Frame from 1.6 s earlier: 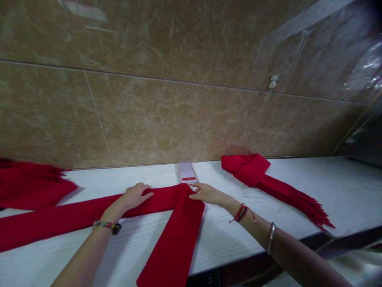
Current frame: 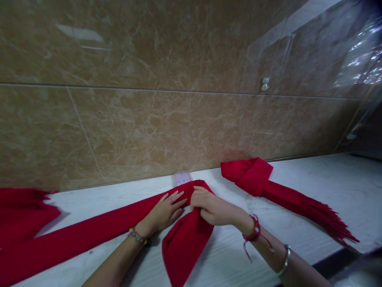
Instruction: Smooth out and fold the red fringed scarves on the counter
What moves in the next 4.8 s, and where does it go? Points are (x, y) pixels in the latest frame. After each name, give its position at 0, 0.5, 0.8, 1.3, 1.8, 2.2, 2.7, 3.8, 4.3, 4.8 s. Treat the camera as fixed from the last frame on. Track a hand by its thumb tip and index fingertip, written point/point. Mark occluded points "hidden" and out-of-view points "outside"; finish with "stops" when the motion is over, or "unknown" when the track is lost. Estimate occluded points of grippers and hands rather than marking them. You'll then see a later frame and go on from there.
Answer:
red fringed scarf: (186, 194) (183, 199) (183, 198) (182, 200) (176, 200) (181, 198) (186, 198) (152, 213) (137, 217) (124, 217)
left hand: (181, 210)/(188, 201) (179, 224)/(181, 219) (180, 229)/(183, 214) (173, 244)/(182, 222) (184, 242)/(189, 219) (177, 226)/(182, 211) (174, 225)/(176, 209) (97, 225)/(95, 223) (61, 225)/(58, 224) (51, 231)/(57, 218)
right hand: (204, 211)/(192, 217) (202, 184)/(198, 179) (202, 187)/(192, 190) (197, 188)/(196, 191) (191, 197)/(187, 184) (198, 194)/(197, 181) (208, 190)/(206, 183) (171, 220)/(161, 210) unknown

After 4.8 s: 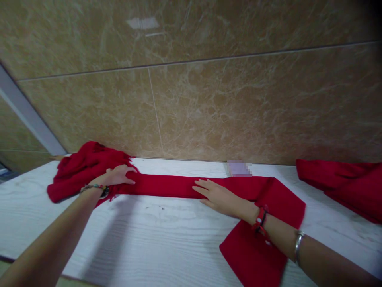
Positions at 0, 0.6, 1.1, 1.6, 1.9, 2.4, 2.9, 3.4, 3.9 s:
red fringed scarf: (182, 187) (179, 188) (176, 188) (175, 187) (178, 187) (243, 193) (235, 208) (227, 202) (232, 206)
left hand: (136, 181)/(138, 174) (165, 193)/(168, 195) (160, 194)/(161, 196) unknown
right hand: (200, 200)/(192, 188) (191, 194)/(190, 198) (188, 201)/(183, 196) (186, 207)/(179, 193) (187, 206)/(180, 194) (258, 186)/(250, 180) (269, 184)/(268, 174) (268, 176)/(264, 167) (260, 202)/(249, 194)

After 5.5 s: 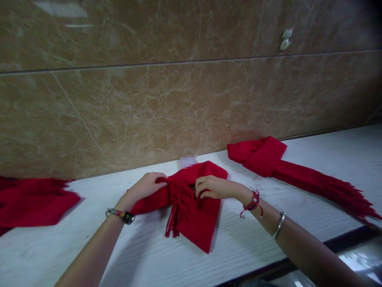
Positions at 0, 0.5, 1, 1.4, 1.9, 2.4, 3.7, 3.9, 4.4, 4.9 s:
red fringed scarf: (185, 198) (190, 198) (190, 199) (193, 199) (195, 199) (193, 197) (200, 199) (202, 201) (198, 202) (198, 202)
left hand: (168, 184)/(171, 185) (187, 187)/(189, 188) (185, 191)/(186, 185) (191, 198)/(188, 200) (190, 193)/(186, 197) (187, 192)/(184, 196) (185, 192)/(183, 196) (174, 182)/(172, 183) (161, 183)/(158, 175) (170, 187)/(167, 177)
right hand: (199, 196)/(197, 201) (196, 186)/(194, 190) (194, 182)/(193, 183) (203, 172)/(205, 173) (218, 199)/(218, 202) (209, 202)/(205, 199) (250, 201)/(252, 202) (235, 196)/(232, 187) (239, 200)/(235, 199) (261, 205)/(246, 205)

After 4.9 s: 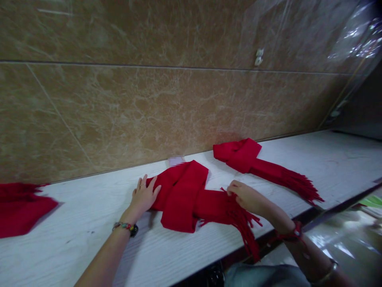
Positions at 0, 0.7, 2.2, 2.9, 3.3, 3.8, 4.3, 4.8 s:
red fringed scarf: (186, 199) (193, 199) (187, 204) (189, 202) (192, 199) (193, 200) (195, 197) (190, 199)
left hand: (159, 187)/(156, 178) (190, 211)/(194, 194) (157, 184)/(157, 176) (185, 195)/(185, 182) (186, 195)/(187, 184) (185, 196)/(189, 192) (191, 201)/(189, 185) (181, 191)/(183, 184)
right hand: (240, 198)/(228, 198) (252, 203)/(248, 211) (210, 201)/(203, 195) (197, 164)/(196, 165) (197, 159)/(197, 158) (193, 159)/(194, 159) (197, 163)/(194, 160) (212, 201)/(206, 192)

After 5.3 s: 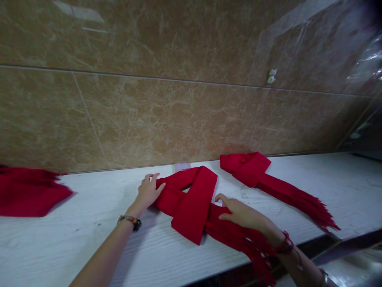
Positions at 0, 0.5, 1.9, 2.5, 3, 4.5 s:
red fringed scarf: (195, 207) (181, 196) (180, 196) (178, 198) stops
left hand: (164, 184)/(161, 175) (154, 174)/(153, 167) (155, 198)/(161, 199) (150, 204)/(158, 202) (154, 215)/(155, 215) (163, 201)/(168, 193)
right hand: (223, 217)/(214, 204) (205, 205)/(199, 194) (204, 222)/(193, 216) (197, 247)/(179, 234) (206, 236)/(183, 230) (189, 237)/(181, 229)

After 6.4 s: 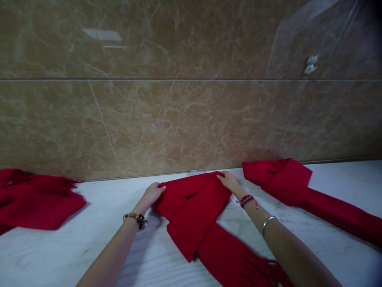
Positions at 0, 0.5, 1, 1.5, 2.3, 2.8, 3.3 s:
left hand: (165, 187)/(164, 190) (171, 197)/(172, 184) (169, 211)/(171, 195) (158, 191)/(154, 183) (174, 238)/(166, 232) (168, 229)/(163, 227) (170, 227)/(168, 219)

